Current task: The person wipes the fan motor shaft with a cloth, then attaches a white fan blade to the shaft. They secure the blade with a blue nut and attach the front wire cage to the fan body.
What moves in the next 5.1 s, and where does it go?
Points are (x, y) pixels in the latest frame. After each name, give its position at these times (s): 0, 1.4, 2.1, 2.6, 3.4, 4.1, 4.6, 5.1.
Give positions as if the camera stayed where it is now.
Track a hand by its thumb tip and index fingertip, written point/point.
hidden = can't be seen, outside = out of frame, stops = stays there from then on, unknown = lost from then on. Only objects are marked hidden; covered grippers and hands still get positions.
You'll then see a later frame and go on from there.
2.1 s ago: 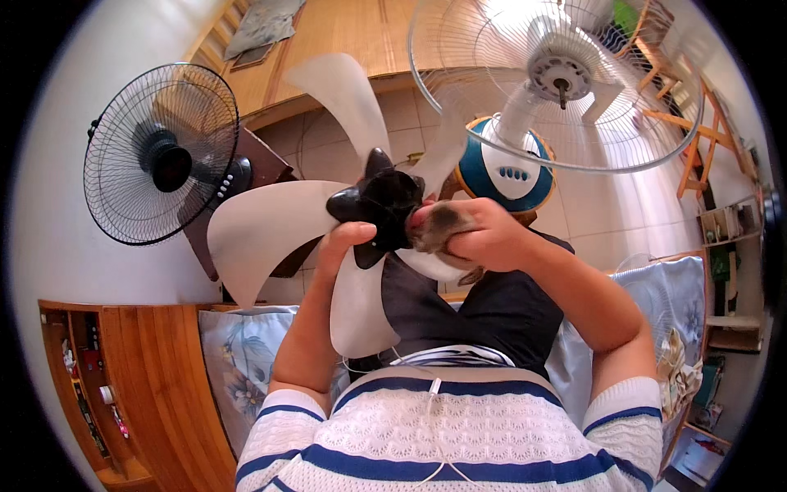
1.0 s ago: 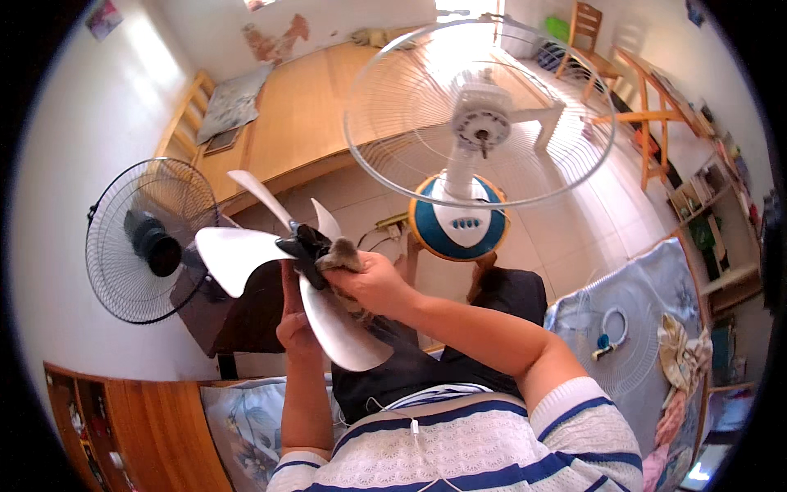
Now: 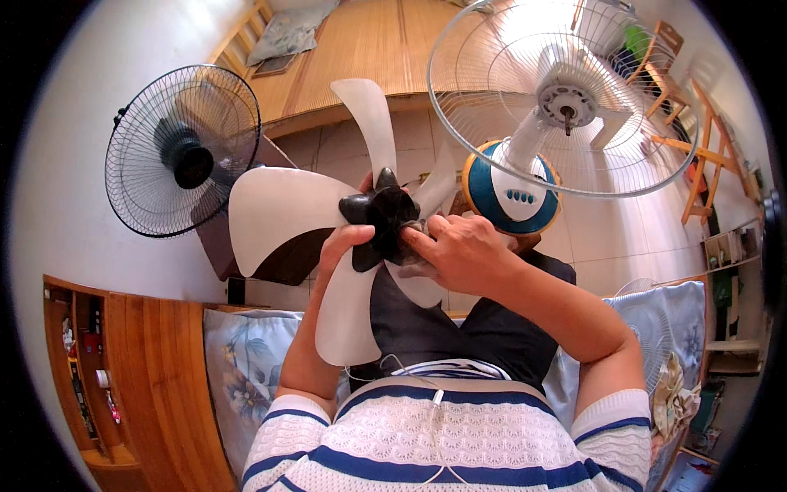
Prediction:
white fan blade with black hub: (384, 218) (397, 217) (382, 214) (388, 201) (380, 218) (398, 213) (412, 218) (413, 216)
brown-grey wiping cloth: (414, 250) (415, 257) (453, 251) (417, 244) (387, 244) (412, 246) (435, 254) (414, 266)
left hand: (365, 230)/(384, 175) (388, 227)/(397, 171) (345, 190)/(387, 167) (337, 205)/(364, 183) (350, 244)/(364, 188) (362, 225)/(389, 183) (412, 240)/(398, 182) (388, 246)/(400, 182)
right hand: (428, 257)/(418, 236) (427, 271)/(417, 240) (456, 264)/(432, 229) (419, 250)/(411, 222) (390, 265)/(385, 244) (419, 270)/(418, 226) (433, 265)/(429, 263) (422, 275)/(418, 235)

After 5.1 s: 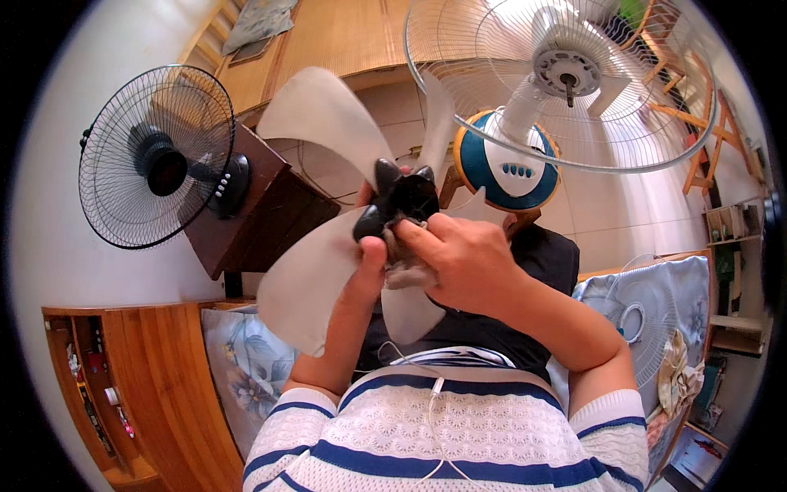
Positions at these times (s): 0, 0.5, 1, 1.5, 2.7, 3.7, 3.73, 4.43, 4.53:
white fan blade with black hub: (401, 207) (390, 204) (392, 205) (401, 217) (385, 212) (385, 214) (385, 214) (373, 204) (372, 205)
brown-grey wiping cloth: (406, 261) (466, 232) (452, 262) (420, 281) (432, 248) (422, 259) (426, 257) (391, 250) (401, 255)
left hand: (371, 248)/(386, 166) (346, 231)/(369, 161) (340, 226)/(378, 158) (391, 248)/(381, 166) (369, 214)/(373, 166) (366, 205)/(378, 173) (364, 204)/(379, 175) (363, 224)/(369, 180) (363, 218)/(362, 176)
right hand: (415, 269)/(409, 226) (459, 244)/(443, 238) (454, 278)/(442, 229) (419, 281)/(419, 239) (438, 251)/(425, 217) (424, 268)/(409, 232) (427, 271)/(410, 236) (392, 269)/(381, 237) (404, 271)/(392, 236)

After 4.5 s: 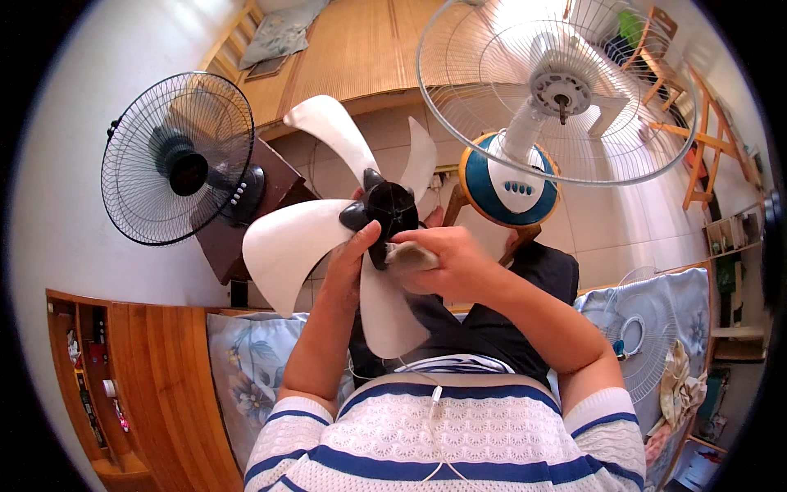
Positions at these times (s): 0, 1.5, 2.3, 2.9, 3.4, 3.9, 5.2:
white fan blade with black hub: (384, 213) (401, 222) (399, 226) (394, 219) (403, 222) (381, 226) (395, 216)
brown-grey wiping cloth: (409, 257) (425, 232) (433, 248) (444, 259) (419, 282) (454, 258) (579, 102)
left hand: (376, 223)/(374, 187) (399, 240)/(403, 193) (393, 250)/(400, 194) (386, 228)/(388, 188) (414, 242)/(387, 191) (368, 238)/(363, 192) (407, 225)/(382, 187)
right hand: (412, 271)/(401, 240) (436, 235)/(416, 209) (446, 252)/(428, 217) (448, 278)/(428, 233) (422, 291)/(414, 262) (450, 282)/(439, 229) (588, 116)/(592, 86)

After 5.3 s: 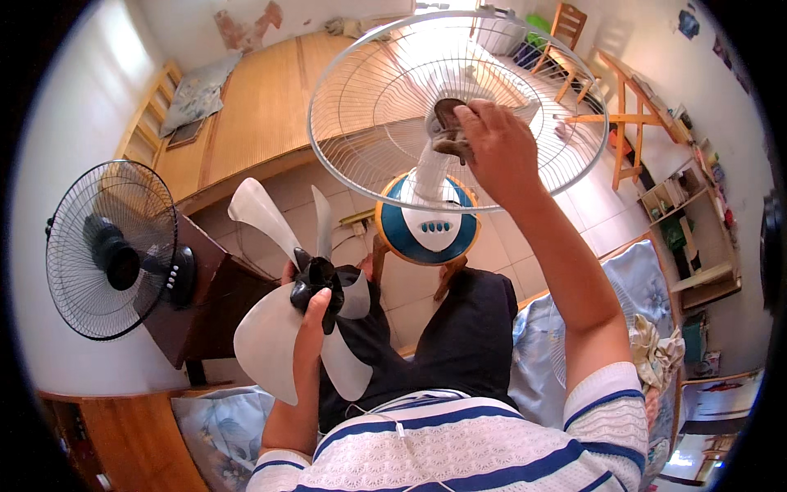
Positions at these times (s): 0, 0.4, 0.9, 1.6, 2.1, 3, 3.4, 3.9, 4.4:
white fan blade with black hub: (316, 284) (333, 277) (336, 274) (337, 281) (341, 279) (345, 285) stops
brown-grey wiping cloth: (451, 129) (462, 135) (444, 123) (459, 142) (453, 133) (449, 134) (432, 146) (455, 136) (454, 136)
left hand: (326, 291)/(300, 258) (343, 283)/(326, 252) (341, 281)/(325, 253) (343, 286)/(324, 256) (347, 285)/(335, 254) (352, 292)/(336, 262) stops
right hand: (470, 141)/(465, 115) (472, 142)/(470, 127) (456, 132)/(450, 120) (473, 154)/(463, 125) (468, 136)/(463, 117) (463, 134)/(458, 117) (446, 154)/(434, 135) (470, 146)/(456, 117) (469, 140)/(458, 118)

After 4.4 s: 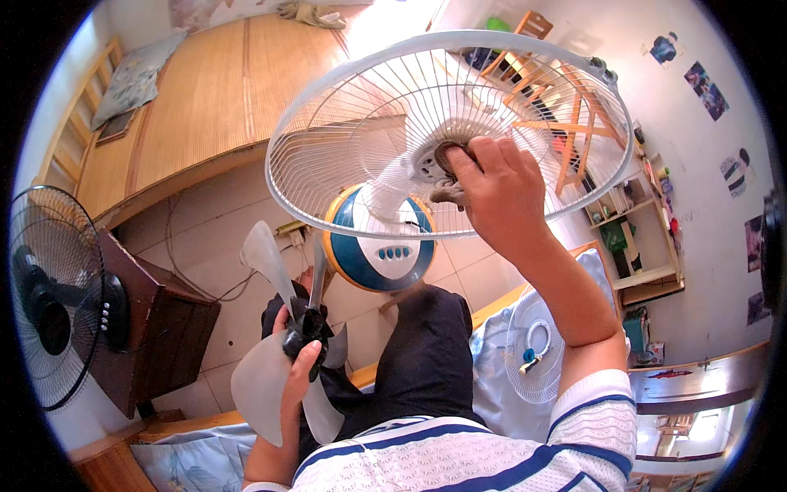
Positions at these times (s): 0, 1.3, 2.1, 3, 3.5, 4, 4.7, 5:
white fan blade with black hub: (306, 332) (316, 332) (310, 334) (324, 340) (331, 340) (327, 338) (315, 341) (315, 343)
brown-grey wiping cloth: (449, 172) (464, 172) (485, 222) (493, 254) (485, 165) (445, 195) (459, 198) (410, 212)
left hand: (317, 344)/(290, 304) (327, 344)/(300, 305) (319, 349)/(293, 309) (333, 357)/(303, 313) (339, 358)/(310, 315) (339, 352)/(310, 310) (326, 356)/(297, 315) (326, 356)/(299, 314)
right hand: (465, 179)/(457, 152) (477, 190)/(479, 153) (496, 215)/(488, 193) (496, 240)/(482, 233) (481, 183)/(494, 160) (449, 210)/(457, 193) (441, 212)/(457, 193) (399, 221)/(410, 205)

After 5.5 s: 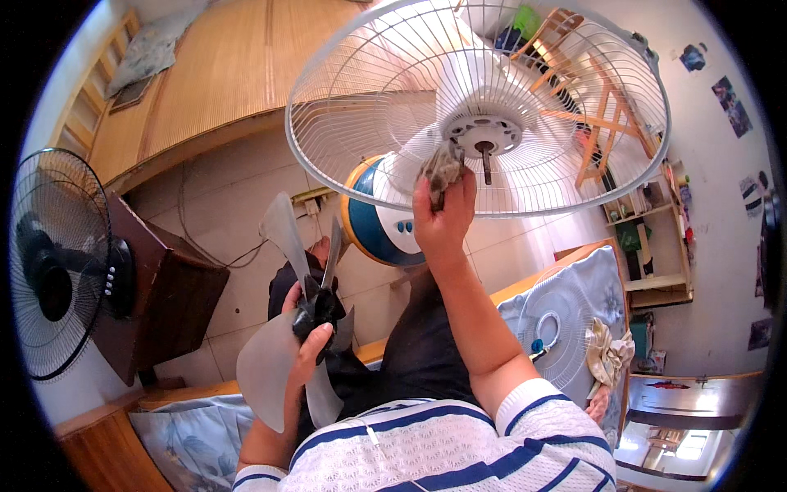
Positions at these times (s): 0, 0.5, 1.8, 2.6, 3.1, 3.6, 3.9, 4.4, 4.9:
brown-grey wiping cloth: (443, 170) (434, 163) (452, 183) (453, 200) (445, 193) (446, 186) stops
right hand: (422, 182)/(440, 169) (416, 181)/(435, 159) (440, 203)/(458, 172) (460, 178)/(468, 174) (471, 158)/(471, 160) (472, 152)/(472, 153) stops

